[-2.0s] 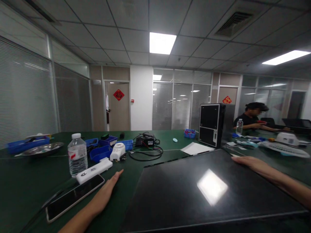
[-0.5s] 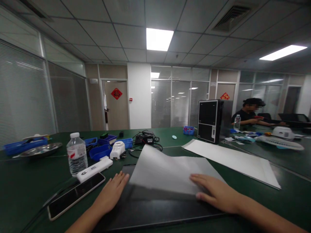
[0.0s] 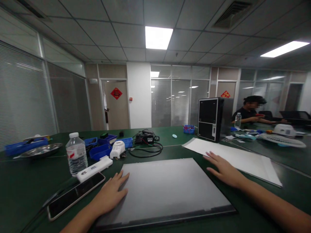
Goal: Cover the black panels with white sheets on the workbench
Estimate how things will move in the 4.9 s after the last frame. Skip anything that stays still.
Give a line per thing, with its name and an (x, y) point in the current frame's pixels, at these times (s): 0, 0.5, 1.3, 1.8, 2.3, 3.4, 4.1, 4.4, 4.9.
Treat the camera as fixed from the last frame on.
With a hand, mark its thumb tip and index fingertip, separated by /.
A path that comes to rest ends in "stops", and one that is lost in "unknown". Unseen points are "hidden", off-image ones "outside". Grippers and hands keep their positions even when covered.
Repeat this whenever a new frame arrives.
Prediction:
translucent film sheet: (231, 157) (215, 162) (180, 171) (169, 187) (172, 210) (172, 210) (172, 210) (172, 210) hidden
opaque white sheet: hidden hidden (232, 157) (232, 157) (232, 157) (168, 178) (165, 183) (163, 185) (159, 192)
translucent film sheet: hidden hidden hidden hidden hidden (232, 158) (232, 157) (230, 155) (183, 169)
left hand: (126, 190)/(128, 174) (128, 184)/(128, 176) (129, 177)/(127, 171) (129, 179)/(130, 175) (125, 184)/(129, 176) (128, 179)/(128, 173) (126, 183)/(128, 179) (125, 186)/(129, 177) (126, 176)/(129, 176)

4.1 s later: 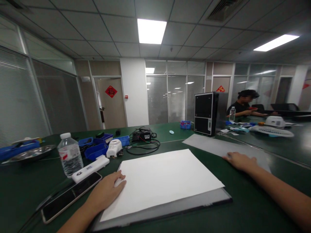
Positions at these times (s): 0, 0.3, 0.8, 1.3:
opaque white sheet: (161, 179) (160, 181) (156, 187) hidden
translucent film sheet: (226, 150) (225, 148) (179, 164) (160, 183)
left hand: (122, 181)/(125, 177) (121, 184)/(126, 175) (122, 174)/(125, 173) (122, 184)/(125, 173)
right hand: (223, 156)/(228, 157) (224, 154)/(222, 152) (202, 179)/(193, 177) (197, 165)/(194, 163)

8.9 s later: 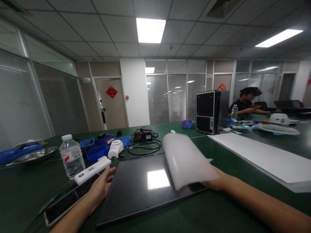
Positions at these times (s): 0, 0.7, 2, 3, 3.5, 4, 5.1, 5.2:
glossy black panel: (152, 184) (158, 202) (160, 202) stops
translucent film sheet: (186, 162) (155, 178) (158, 181) (158, 181) hidden hidden hidden hidden
opaque white sheet: (262, 154) (262, 154) (261, 155) (161, 171) (154, 177) stops
translucent film sheet: hidden hidden hidden (261, 158) (261, 158) (262, 159) (248, 164) (244, 163)
left hand: (112, 166)/(117, 167) (119, 178)/(117, 167) (119, 176)/(120, 169) (120, 171)/(120, 168) (123, 179)/(119, 168) (123, 178)/(119, 168) (120, 178)/(120, 169) (120, 178)/(120, 170)
right hand: (194, 178)/(189, 179) (187, 192)/(182, 190) (232, 155)/(231, 157) (190, 185)/(189, 183) (193, 168)/(190, 165) (230, 155)/(233, 155) (216, 156)/(215, 151) (219, 156)/(213, 150)

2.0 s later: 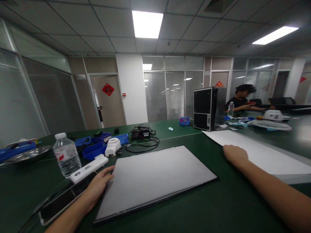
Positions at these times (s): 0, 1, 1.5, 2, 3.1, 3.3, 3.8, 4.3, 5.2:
opaque white sheet: (255, 150) (158, 168) (152, 174) (153, 175) (153, 175) (153, 175) (153, 175) hidden hidden
translucent film sheet: hidden (255, 153) (255, 153) (256, 154) (242, 159) (239, 159) (178, 161) (156, 173) (152, 175)
translucent film sheet: hidden hidden hidden hidden (270, 156) (270, 156) (270, 156) (270, 156) (253, 155)
right hand: (227, 151)/(227, 153) (186, 181)/(186, 179) (190, 164)/(187, 161) (226, 151)/(228, 151) (212, 152)/(211, 147) (215, 152)/(209, 146) (188, 169)/(180, 166) (185, 190)/(174, 177) (224, 151)/(223, 152)

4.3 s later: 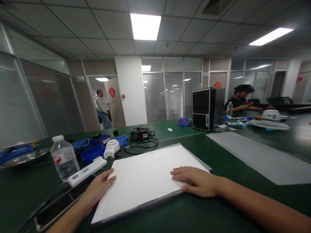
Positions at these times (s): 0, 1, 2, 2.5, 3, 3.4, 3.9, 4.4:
translucent film sheet: (255, 155) (252, 155) (241, 154) (235, 154) (220, 150) (207, 148) (159, 176) (152, 178)
right hand: (184, 192)/(172, 179) (223, 152)/(223, 152) unknown

